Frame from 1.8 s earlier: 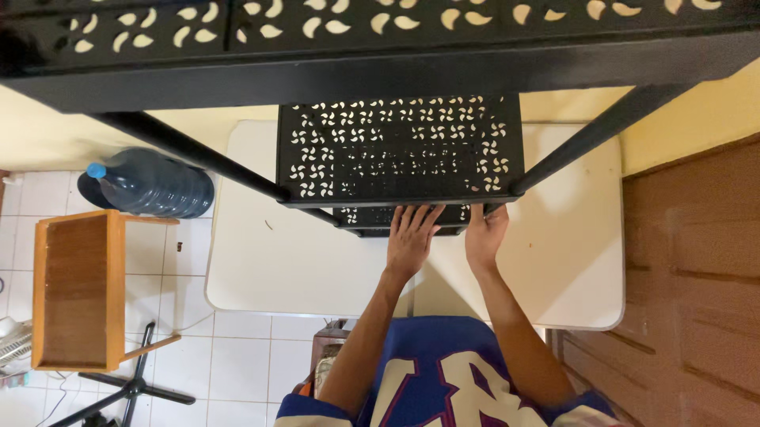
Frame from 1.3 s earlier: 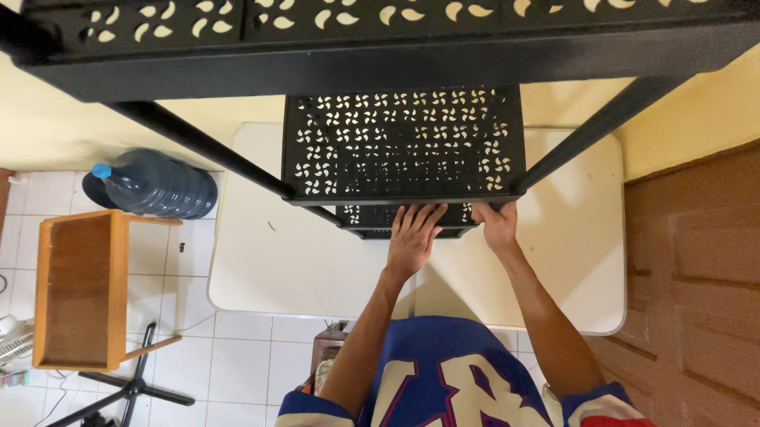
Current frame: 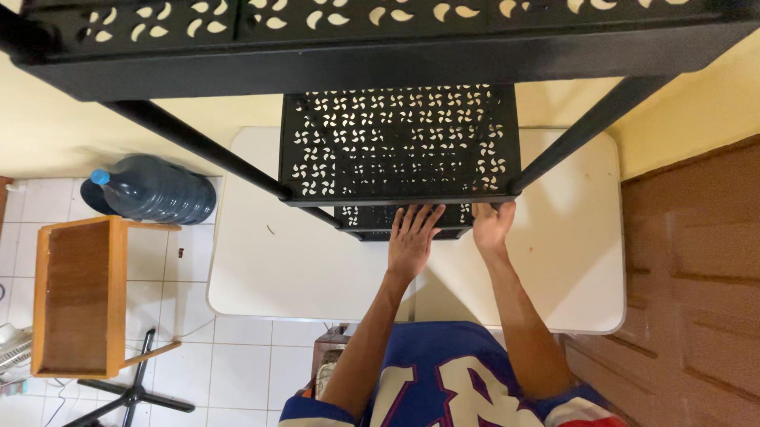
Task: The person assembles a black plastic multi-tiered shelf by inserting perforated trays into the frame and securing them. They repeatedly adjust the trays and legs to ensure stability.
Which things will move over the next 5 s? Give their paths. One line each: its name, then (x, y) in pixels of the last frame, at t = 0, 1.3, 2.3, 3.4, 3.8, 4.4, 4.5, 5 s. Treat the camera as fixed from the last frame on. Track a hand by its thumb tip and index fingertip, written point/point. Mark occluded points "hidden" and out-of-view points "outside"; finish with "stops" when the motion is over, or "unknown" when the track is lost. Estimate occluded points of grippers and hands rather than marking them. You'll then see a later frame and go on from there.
black plastic multi-tier shelf: (400, 142) (426, 106) (394, 46) (389, 14) (378, 17) (393, 17) (407, 16) (533, 5)
left hand: (439, 229)/(442, 204) (447, 247)/(454, 223) (432, 212)/(439, 182) (430, 173)/(457, 146) (435, 170)/(457, 145) (442, 165)/(455, 143) (450, 166)/(453, 148) (369, 142)/(355, 127)
right hand: (478, 189)/(481, 202) (490, 224)/(509, 200) (507, 163)/(505, 144) (503, 142)/(506, 128) (497, 149)/(496, 135) (494, 144)/(502, 123) (503, 149)/(517, 131) (459, 196)/(460, 175)

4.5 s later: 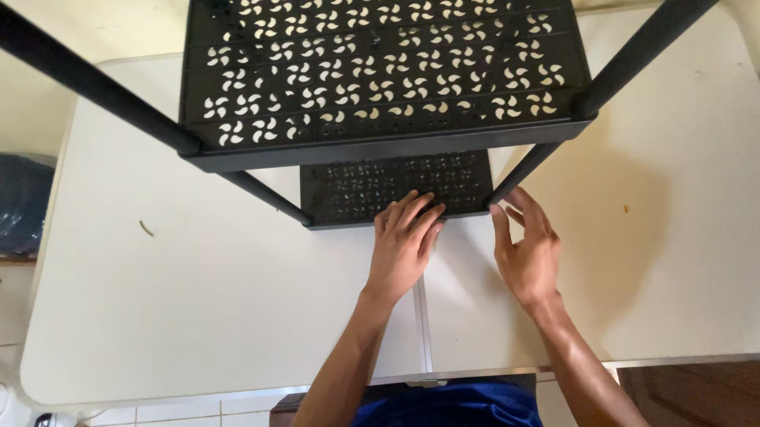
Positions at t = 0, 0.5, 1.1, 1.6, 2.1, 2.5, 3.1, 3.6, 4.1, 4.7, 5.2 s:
black plastic multi-tier shelf: (382, 69) (511, 56) (516, 83) (513, 75) (524, 65) (536, 57) (529, 69) (526, 65) (521, 53) (537, 38) (590, 61)
left hand: (440, 226)/(442, 207) (354, 217)/(338, 201) (386, 216)/(380, 196) (383, 213)/(372, 193) (384, 225)/(379, 197) (389, 226)/(381, 205) (390, 239)/(389, 216) (393, 233)/(389, 218) (396, 239)/(390, 219) (382, 239)/(390, 223) (390, 228)/(394, 217)
right hand: (495, 208)/(508, 188) (454, 259)/(453, 237) (429, 251)/(423, 214) (425, 249)/(419, 215) (431, 257)/(422, 222) (433, 257)/(424, 224) (432, 261)/(423, 227) (435, 261)/(424, 231) (433, 250)/(423, 221) (429, 253)/(424, 221) (455, 238)/(448, 227)

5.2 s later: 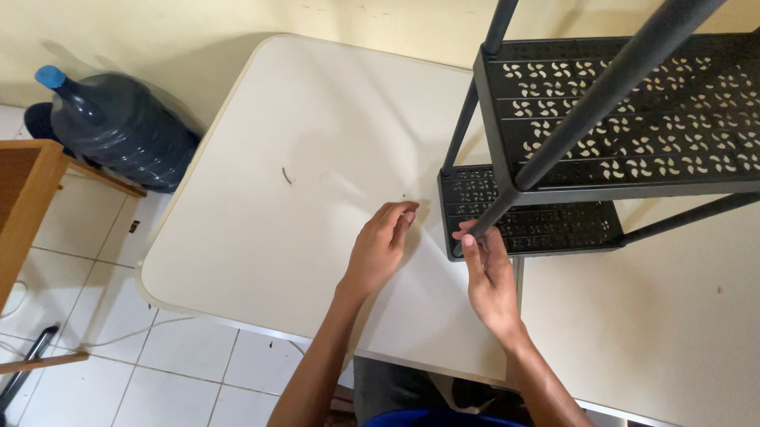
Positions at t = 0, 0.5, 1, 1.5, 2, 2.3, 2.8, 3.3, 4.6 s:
black plastic multi-tier shelf: (623, 119) (629, 107) (602, 126) (546, 125) (559, 125) (544, 135) (537, 120) (540, 127) (548, 141)
left hand: (409, 214)/(415, 207) (435, 162)/(443, 149) (441, 190)/(459, 219) (421, 225)/(442, 248) (422, 222)/(441, 243) (468, 242)/(431, 254) (461, 225)/(441, 245) (463, 223)/(436, 251) (460, 233)/(432, 265)
right hand: (467, 238)/(461, 230) (521, 251)/(505, 255) (545, 266)/(536, 286) (541, 255)/(533, 277) (538, 241)/(533, 262) (529, 240)/(528, 267) (526, 236)/(523, 254) (535, 239)/(529, 258) (535, 254)/(532, 268)

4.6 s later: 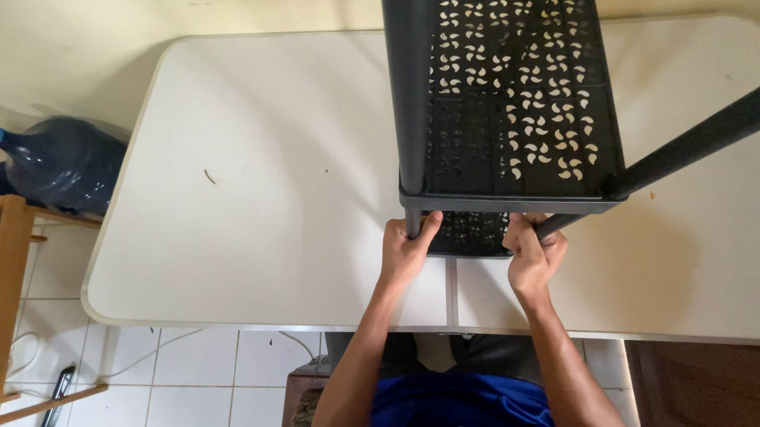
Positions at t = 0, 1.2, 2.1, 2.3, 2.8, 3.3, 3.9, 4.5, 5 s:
black plastic multi-tier shelf: (511, 101) (514, 112) (515, 104) (510, 109) (498, 107) (496, 111) (481, 100) (483, 110) (478, 107)
left hand: (438, 213)/(416, 250) (442, 213)/(430, 246) (452, 214)/(430, 236) (440, 214)/(421, 244) (438, 216)/(410, 245) (440, 219)/(416, 247) (430, 212)/(403, 242) (429, 222)/(415, 243) (429, 221)/(407, 248)
right hand: (518, 219)/(517, 235) (523, 221)/(523, 241) (517, 216)/(515, 235) (515, 225)/(508, 228) (502, 229)/(516, 248) (519, 221)/(518, 243) (500, 216)/(498, 226) (511, 226)/(518, 243) (509, 226)/(507, 232)

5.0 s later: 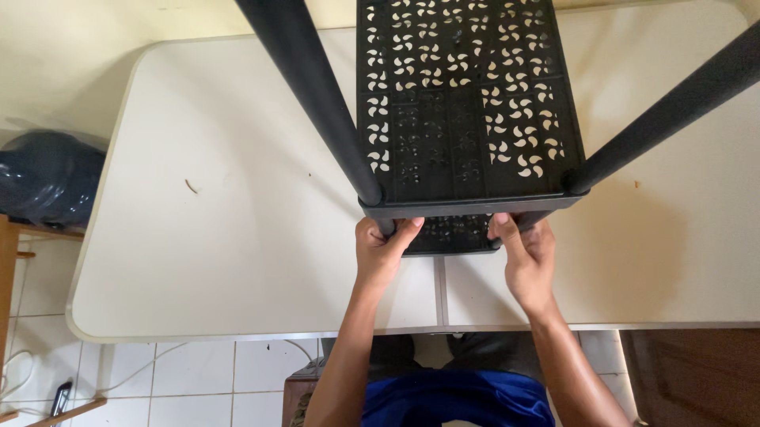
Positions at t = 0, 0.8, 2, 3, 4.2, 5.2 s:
black plastic multi-tier shelf: (463, 97) (469, 106) (471, 95) (488, 111) (483, 94) (497, 170)
left hand: (420, 217)/(399, 245) (422, 227)/(409, 247) (427, 222)/(393, 244) (435, 221)/(408, 251) (409, 234)/(432, 221) (379, 202)/(386, 190)
right hand: (502, 218)/(499, 223) (501, 224)/(500, 234) (500, 220)/(504, 228) (522, 211)/(524, 246) (554, 236)/(599, 218) (490, 268)/(505, 266)

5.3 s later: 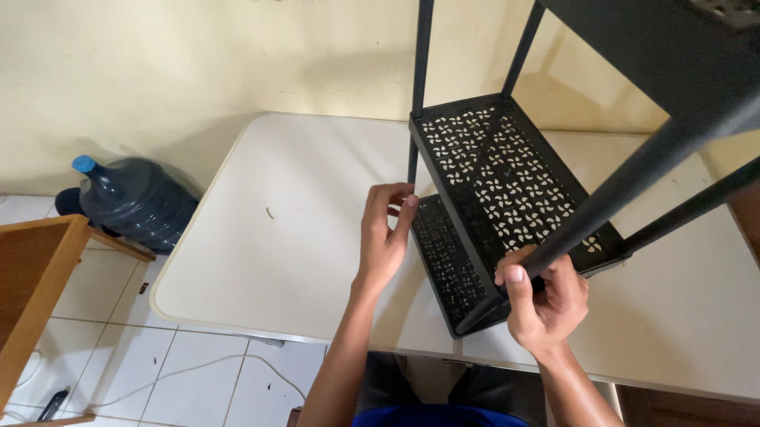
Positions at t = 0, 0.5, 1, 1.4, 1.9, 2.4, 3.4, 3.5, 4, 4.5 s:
black plastic multi-tier shelf: (505, 180) (483, 204) (465, 211) (464, 197) (456, 192) (460, 184) (459, 189) (456, 191) (468, 192) (498, 186)
left hand: (413, 198)/(412, 189) (376, 170)/(348, 151) (345, 202)/(352, 212) (345, 213)/(340, 220) (462, 238)/(452, 219) (463, 230)/(451, 218) (462, 232)/(451, 216) (462, 233)/(451, 217) (468, 232)/(457, 224) (397, 221)/(364, 201)
right hand: (515, 260)/(520, 263) (565, 288)/(557, 286) (613, 259)/(589, 270) (616, 234)/(593, 237) (584, 226)/(584, 244) (571, 234)/(599, 264) (595, 216)/(616, 254) (593, 222)/(623, 254) (613, 239)/(624, 235) (448, 259)/(447, 230)

